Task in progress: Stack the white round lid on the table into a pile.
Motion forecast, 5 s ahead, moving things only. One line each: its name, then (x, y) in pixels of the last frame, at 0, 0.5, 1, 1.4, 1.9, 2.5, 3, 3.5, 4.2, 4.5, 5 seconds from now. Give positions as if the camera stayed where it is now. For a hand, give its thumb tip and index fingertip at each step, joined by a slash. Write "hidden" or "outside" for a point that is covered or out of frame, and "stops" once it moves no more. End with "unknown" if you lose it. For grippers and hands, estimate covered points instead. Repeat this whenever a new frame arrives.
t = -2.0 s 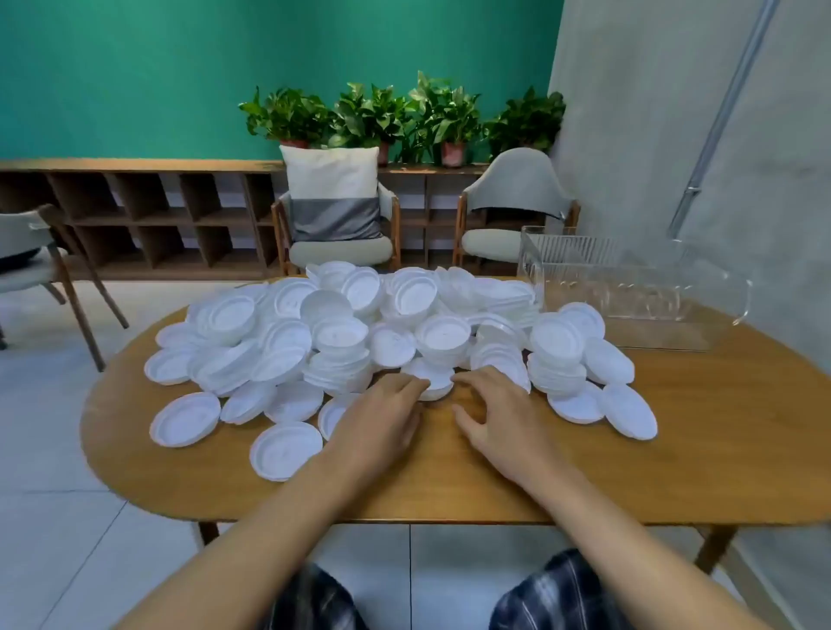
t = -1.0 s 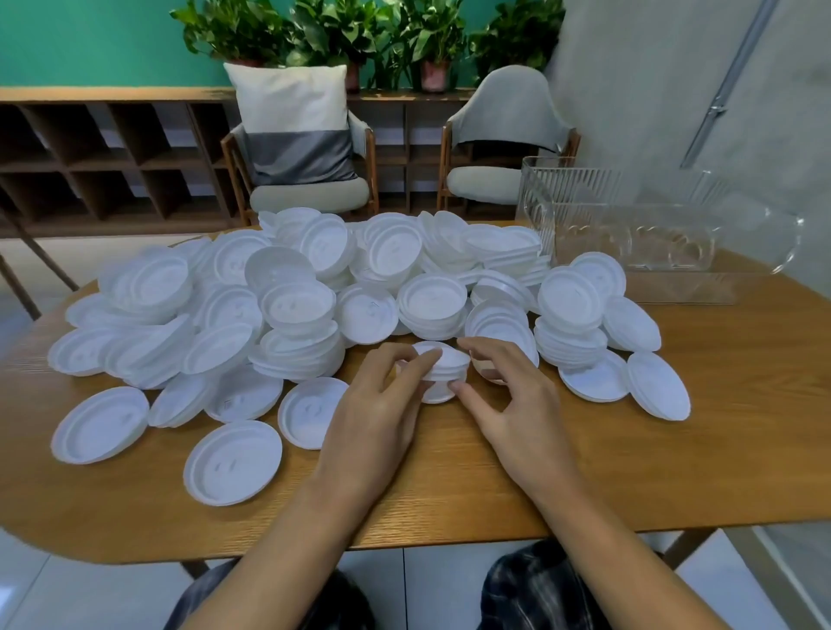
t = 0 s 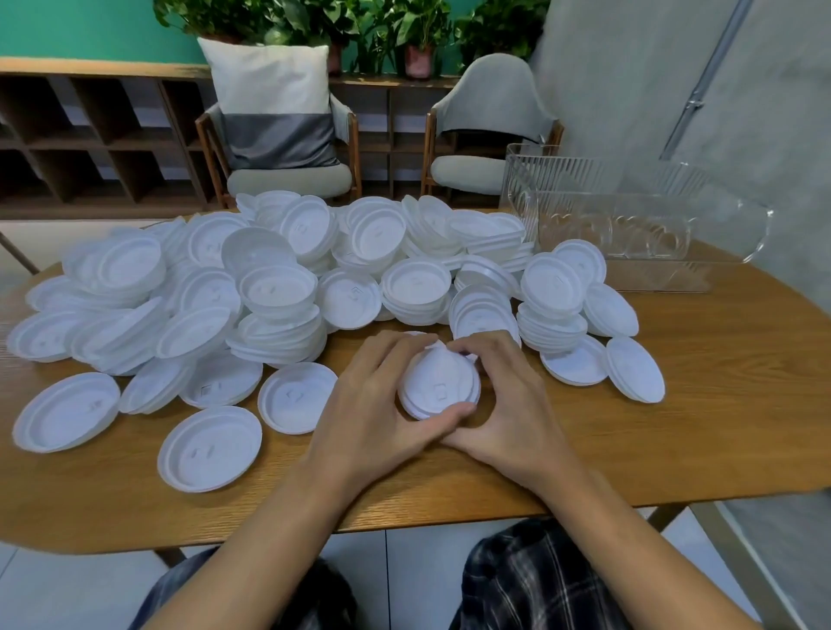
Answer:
white round lid: (439, 381) (447, 394) (462, 410) (450, 410) (446, 422) (441, 418) (440, 416) (442, 416) (442, 410) (441, 408) hidden
white round lid: (420, 368) (420, 368) (417, 361) (418, 349) (428, 383) (430, 391) (439, 402) stops
white round lid: (415, 282) (415, 282) (415, 282) (415, 282) (415, 282) (415, 282) (415, 282) (415, 282) (416, 281) (416, 292) (422, 362)
left hand: (470, 404)/(436, 339) (465, 420)/(438, 333) (403, 394)/(417, 366) (406, 368)/(406, 363) (409, 351)/(421, 328) (446, 422)/(437, 344) (448, 431)/(440, 347) (452, 429)/(438, 350) (405, 317)/(427, 296) (409, 329)/(421, 310) (407, 363)/(406, 314)
right hand: (430, 424)/(450, 349) (449, 434)/(461, 364) (450, 450)/(455, 378) (445, 447)/(446, 386) (438, 437)/(450, 346) (440, 434)/(451, 352) (442, 442)/(452, 361) (450, 440)/(455, 365) (435, 433)/(438, 370) (432, 436)/(436, 370) (418, 425)/(447, 325)

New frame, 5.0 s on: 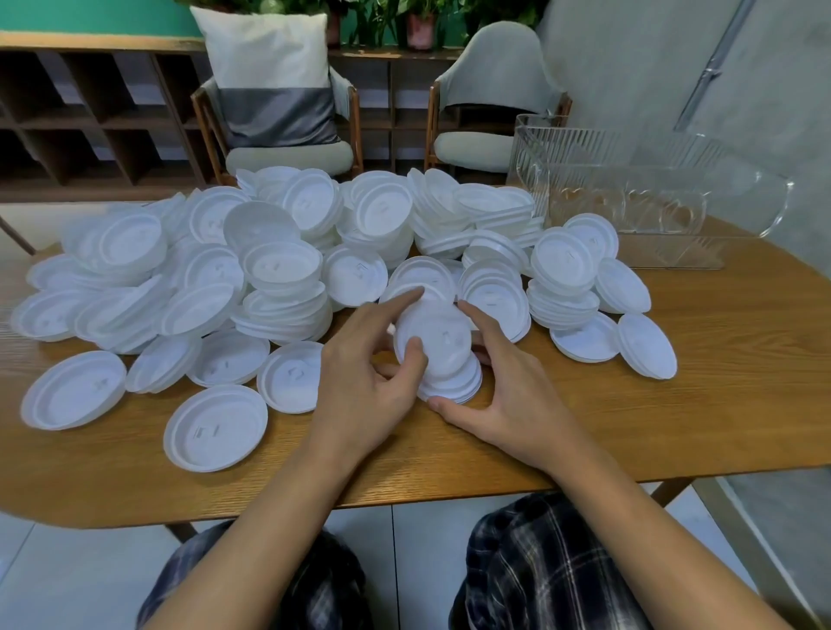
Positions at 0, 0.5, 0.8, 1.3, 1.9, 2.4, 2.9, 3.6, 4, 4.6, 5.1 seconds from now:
white round lid: (432, 338) (443, 359) (442, 363) (445, 368) (446, 372) (466, 376) (462, 375) (477, 383) hidden hidden hidden
white round lid: (418, 292) (418, 292) (418, 292) (418, 292) (418, 292) (423, 319) (419, 329) (445, 373) (449, 382) (459, 377) (457, 382)
left hand: (416, 339)/(415, 290) (446, 384)/(441, 321) (455, 390)/(432, 317) (454, 389)/(440, 335) (465, 394)/(431, 350) (402, 359)/(417, 323) (407, 358)/(421, 333) (417, 334)/(430, 326) (481, 393)/(458, 345) (467, 400)/(459, 318) (461, 408)/(457, 324)
right hand: (428, 402)/(457, 300) (437, 398)/(450, 317) (441, 399)/(454, 313) (440, 409)/(447, 328) (441, 409)/(450, 330) (462, 416)/(458, 341) (451, 416)/(462, 340) (447, 417)/(457, 321) (454, 415)/(452, 346) (453, 414)/(461, 329) (450, 417)/(464, 334)

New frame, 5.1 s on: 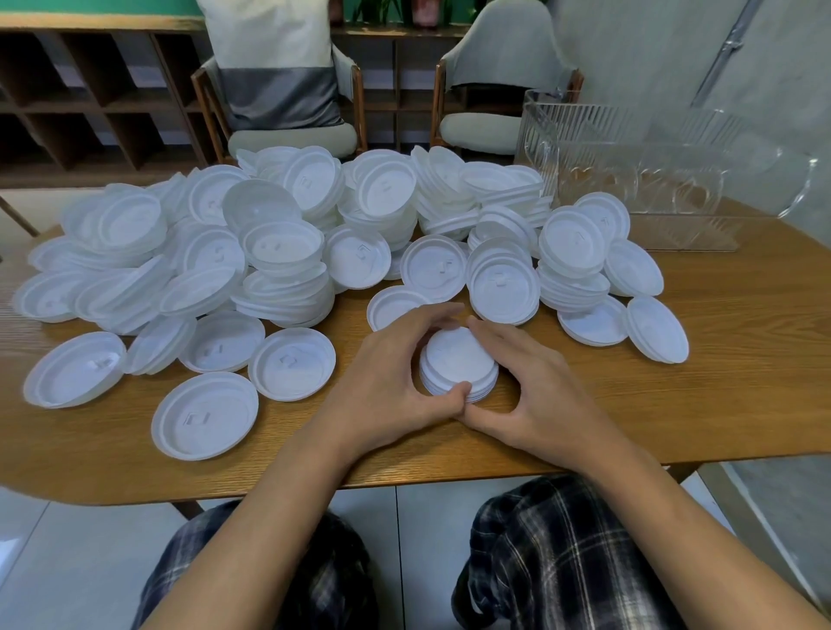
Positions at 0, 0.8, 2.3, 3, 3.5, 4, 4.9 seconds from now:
white round lid: (396, 310) (413, 304) (461, 345) (460, 352) (474, 342) stops
left hand: (464, 390)/(461, 304) (417, 323)/(407, 319) (480, 376)/(453, 313) (481, 380)/(450, 316) (447, 317)/(457, 304) (486, 379)/(461, 313) (438, 311)/(443, 281)

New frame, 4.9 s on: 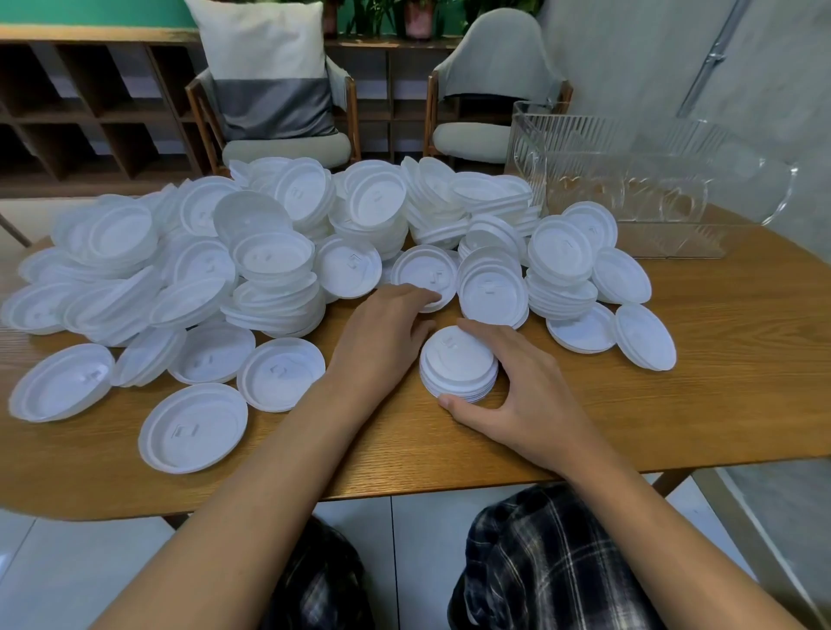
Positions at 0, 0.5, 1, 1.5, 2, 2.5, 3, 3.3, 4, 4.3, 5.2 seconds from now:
white round lid: (425, 277) (408, 298) (424, 306) (435, 333) (457, 352) (453, 356) (452, 359) (455, 360) (492, 366) (492, 366) (514, 357)
white round lid: (492, 296) (492, 296) (492, 296) (492, 296) (492, 296) (492, 296) (492, 296) (492, 296) (492, 296) (492, 296) (475, 295)
left hand: (430, 320)/(434, 290) (428, 332)/(419, 320) (408, 331)/(409, 311) (412, 353)/(421, 296) (468, 376)/(443, 326) (469, 383)/(445, 319) (468, 389)/(442, 318) (467, 388)/(444, 318) (504, 395)/(482, 331) (502, 397)/(481, 328) (452, 302)/(441, 286)
right hand: (444, 400)/(458, 321) (440, 397)/(459, 323) (438, 398)/(463, 314) (440, 398)/(467, 301) (440, 397)/(464, 309) (439, 408)/(463, 307) (440, 404)/(463, 309) (451, 406)/(455, 330) (489, 408)/(483, 346) (489, 408)/(481, 347) (496, 401)/(513, 334)

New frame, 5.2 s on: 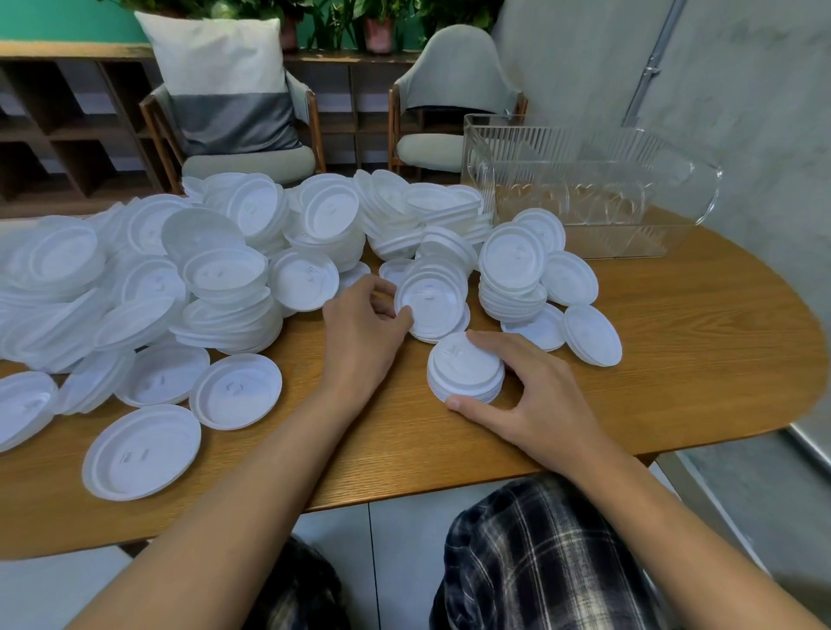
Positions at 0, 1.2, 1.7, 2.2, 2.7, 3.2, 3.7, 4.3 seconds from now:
white round lid: (430, 303) (436, 343) (444, 350) (445, 354) (446, 356) (447, 356) (444, 343) (441, 340)
white round lid: (449, 327) (449, 327) (449, 327) (449, 327) (449, 327) (409, 309) (383, 312) (395, 282)
left hand: (407, 310)/(396, 295) (453, 362)/(434, 325) (451, 375)/(438, 309) (468, 380)/(440, 325) (449, 345)/(437, 324) (396, 345)/(399, 334) (397, 337)/(382, 322) (375, 289)/(367, 247)
right hand: (451, 404)/(466, 338) (434, 392)/(459, 313) (433, 392)/(455, 313) (432, 405)/(453, 316) (433, 397)/(455, 315) (432, 398)/(450, 324) (428, 383)/(450, 308) (426, 378)/(450, 301)

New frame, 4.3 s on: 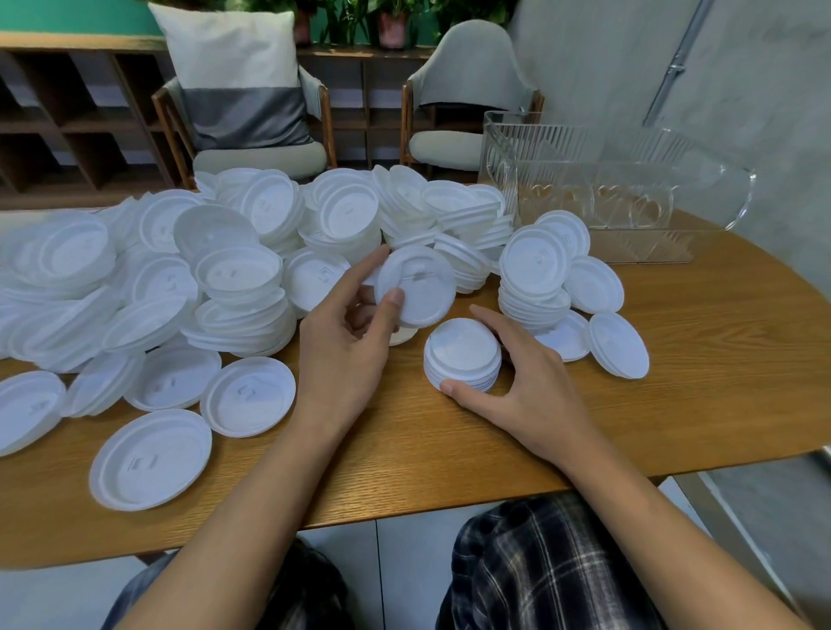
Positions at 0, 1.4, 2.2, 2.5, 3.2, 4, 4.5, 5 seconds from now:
white round lid: (415, 286) (457, 349) (457, 346) (461, 347) hidden hidden hidden hidden
white round lid: (400, 331) (400, 331) (393, 298) (420, 312) (439, 335) (439, 342) (440, 345) (427, 339)
left hand: (395, 293)/(388, 248) (436, 335)/(425, 312) (377, 291)/(376, 289) (387, 295)/(385, 276) (452, 355)/(427, 290) (467, 365)/(436, 312) (465, 362)/(432, 321) (344, 348)/(345, 337)
right hand: (445, 387)/(471, 306) (442, 395)/(468, 307) (445, 385)/(456, 316) (442, 378)/(467, 290) (433, 382)/(455, 296) (431, 390)/(452, 300) (431, 388)/(450, 304) (417, 383)/(439, 296)

